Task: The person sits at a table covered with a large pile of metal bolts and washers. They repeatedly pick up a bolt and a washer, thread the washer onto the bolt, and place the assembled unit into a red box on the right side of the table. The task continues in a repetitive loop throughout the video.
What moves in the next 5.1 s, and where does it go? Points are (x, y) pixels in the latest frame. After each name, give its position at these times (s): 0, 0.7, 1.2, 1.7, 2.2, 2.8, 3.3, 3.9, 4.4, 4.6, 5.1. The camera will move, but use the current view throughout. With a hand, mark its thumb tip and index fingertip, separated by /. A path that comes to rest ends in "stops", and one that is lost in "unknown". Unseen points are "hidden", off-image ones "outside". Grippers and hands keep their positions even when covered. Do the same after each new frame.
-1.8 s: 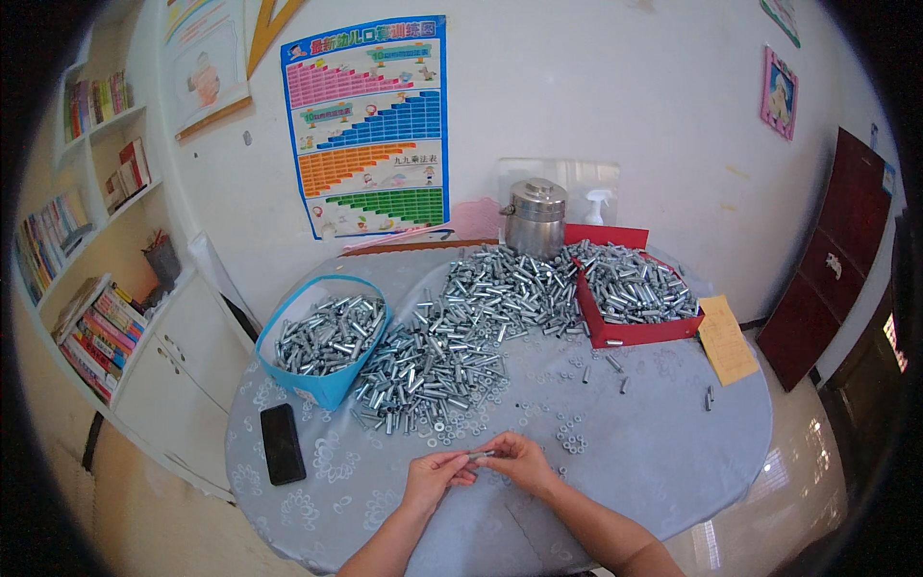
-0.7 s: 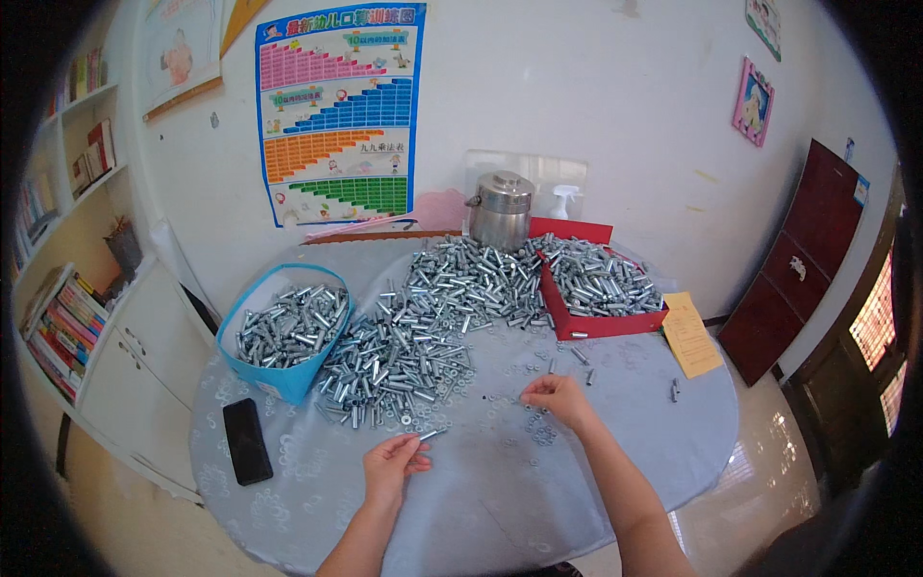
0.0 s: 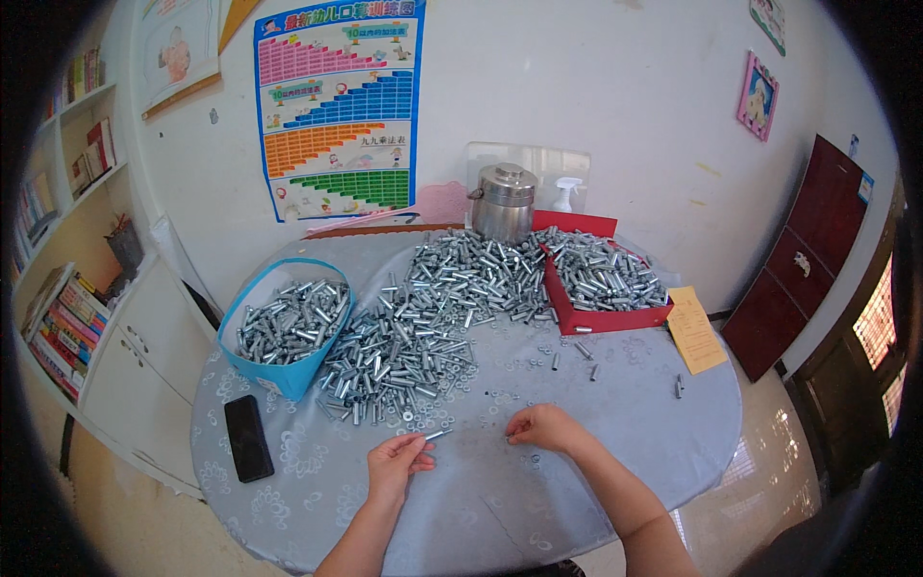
small hex nut: hidden (469, 423) (450, 428) (447, 428) hidden hidden (448, 427) (446, 428) (453, 425) (456, 424) (449, 433)
right hand: (513, 442)/(511, 432) (474, 424)/(472, 418) (455, 432)/(455, 423) (458, 436)/(450, 424) (471, 423)/(464, 406) (457, 429)/(459, 418) (453, 431)/(452, 423) (453, 428)/(449, 419) (458, 455)/(456, 444) (459, 433)/(456, 422) (455, 436)/(453, 428)

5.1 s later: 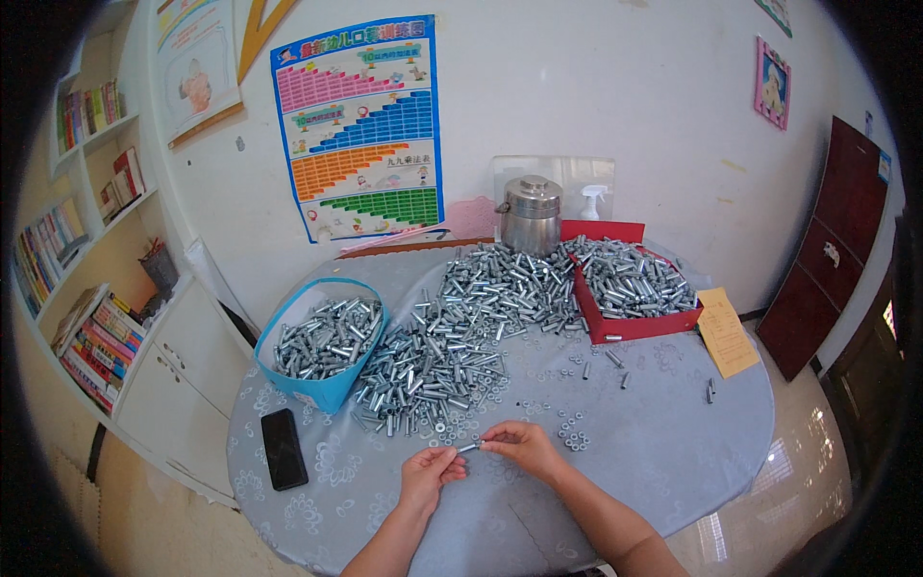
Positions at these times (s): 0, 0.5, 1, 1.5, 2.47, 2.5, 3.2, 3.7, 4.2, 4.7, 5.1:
silver expansion bolt: hidden hidden hidden hidden hidden hidden hidden hidden (411, 437) (473, 435) (476, 449)
silver bolt sleeve: hidden hidden hidden hidden hidden hidden hidden hidden (460, 402) (501, 429) (487, 446)
left hand: (450, 451)/(454, 451) (450, 450)/(453, 449) (448, 449)/(451, 449) (447, 449)/(450, 449) (449, 449)/(449, 442) (441, 444)/(439, 438) (400, 416)/(394, 416) (415, 437)/(402, 440) (420, 439)/(416, 440) (462, 441)/(459, 441) (470, 450)/(472, 448)
right hand: (485, 446)/(484, 438) (491, 430)/(485, 444) (490, 435)/(486, 449) (493, 432)/(485, 442) (489, 435)/(497, 457) (491, 432)/(497, 456) (504, 419)/(500, 439) (488, 421)/(489, 417) (463, 410)/(471, 403) (509, 435)/(508, 424) (498, 450)/(494, 439)

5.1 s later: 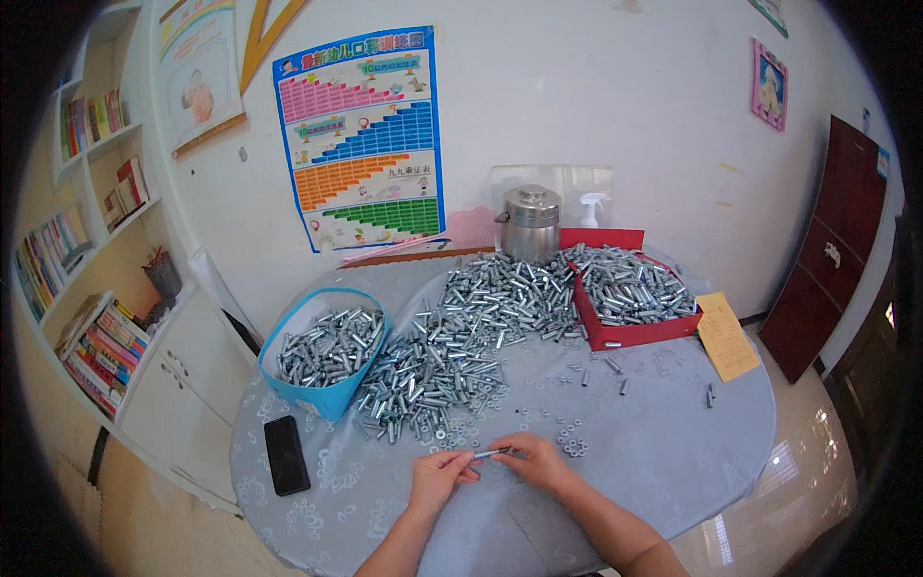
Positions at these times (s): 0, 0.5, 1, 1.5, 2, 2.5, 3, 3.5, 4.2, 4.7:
silver expansion bolt: (476, 456) (441, 436) (446, 437) (450, 439) (451, 441) (470, 449) (475, 449) (476, 446) (484, 455) (454, 442)
silver bolt sleeve: (487, 453) (442, 434) (447, 436) (452, 437) (452, 440) (471, 449) (476, 449) (476, 446) (486, 454) (455, 440)
small metal washer: hidden hidden hidden hidden (475, 425) (483, 441) (486, 444) (486, 443) hidden hidden
left hand: (470, 456)/(472, 455) (430, 441)/(435, 437) (434, 441)/(438, 438) (439, 443)/(443, 441) (439, 444)/(443, 442) (453, 451)/(459, 450) (460, 455)/(464, 451) (459, 457)/(462, 450) (468, 461)/(472, 456) (440, 448)/(447, 446)
right hand: (498, 456)/(494, 445) (485, 434)/(486, 426) (477, 437)/(482, 427) (474, 436)/(481, 425) (476, 431)/(482, 422) (490, 440)/(489, 437) (494, 440)/(493, 433) (544, 455)/(545, 447) (504, 445)/(502, 443) (485, 450)/(485, 437)

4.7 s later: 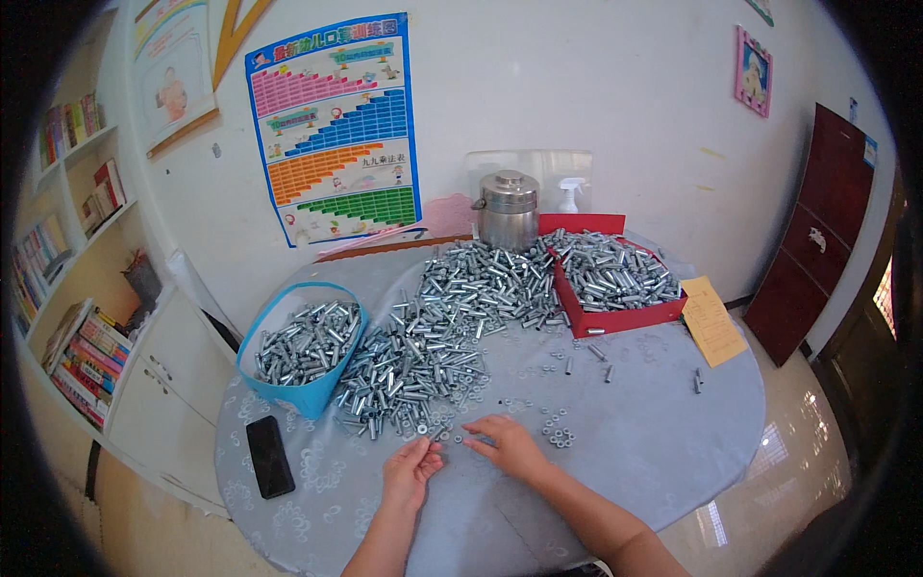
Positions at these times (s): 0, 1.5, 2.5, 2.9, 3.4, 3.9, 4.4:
silver expansion bolt: (437, 436) (458, 441) (462, 445) (413, 428) hidden hidden hidden
silver bolt sleeve: (438, 434) (458, 441) (463, 445) (414, 426) hidden hidden hidden
left hand: (423, 443)/(430, 441) (441, 448)/(446, 445) (448, 449)/(451, 445) (404, 434)/(405, 429) (307, 366)/(298, 354) (401, 414)/(402, 405) (409, 403)/(405, 396)
right hand: (469, 443)/(469, 430) (485, 426)/(480, 435) (476, 439)/(478, 443) (522, 405)/(524, 399) (510, 422)/(509, 414) stops

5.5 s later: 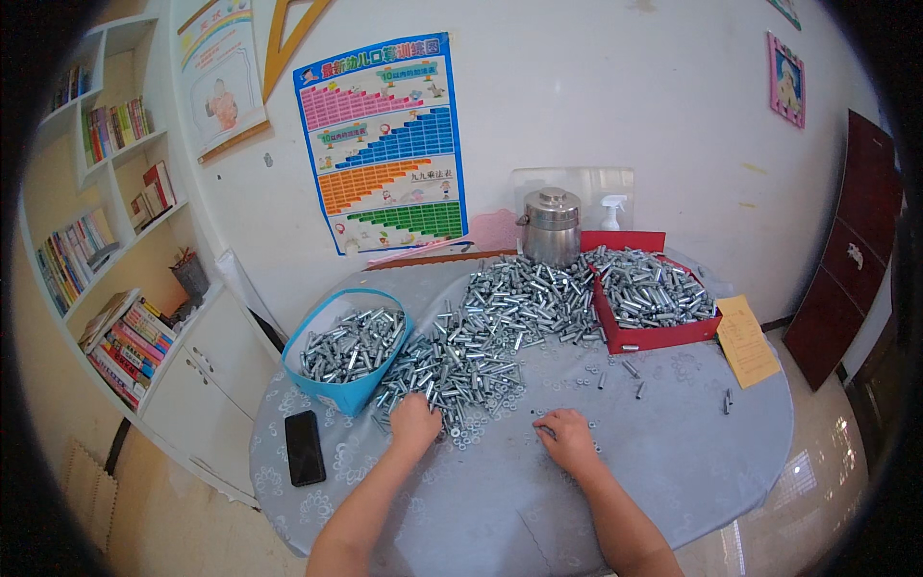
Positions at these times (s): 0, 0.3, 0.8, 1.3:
left hand: (436, 410)/(424, 411) (437, 414)/(426, 414) (507, 447)/(502, 443) (487, 443)/(492, 439)
right hand: (541, 433)/(539, 426) (541, 433)/(539, 425) (516, 438)/(513, 427) (528, 427)/(524, 417)

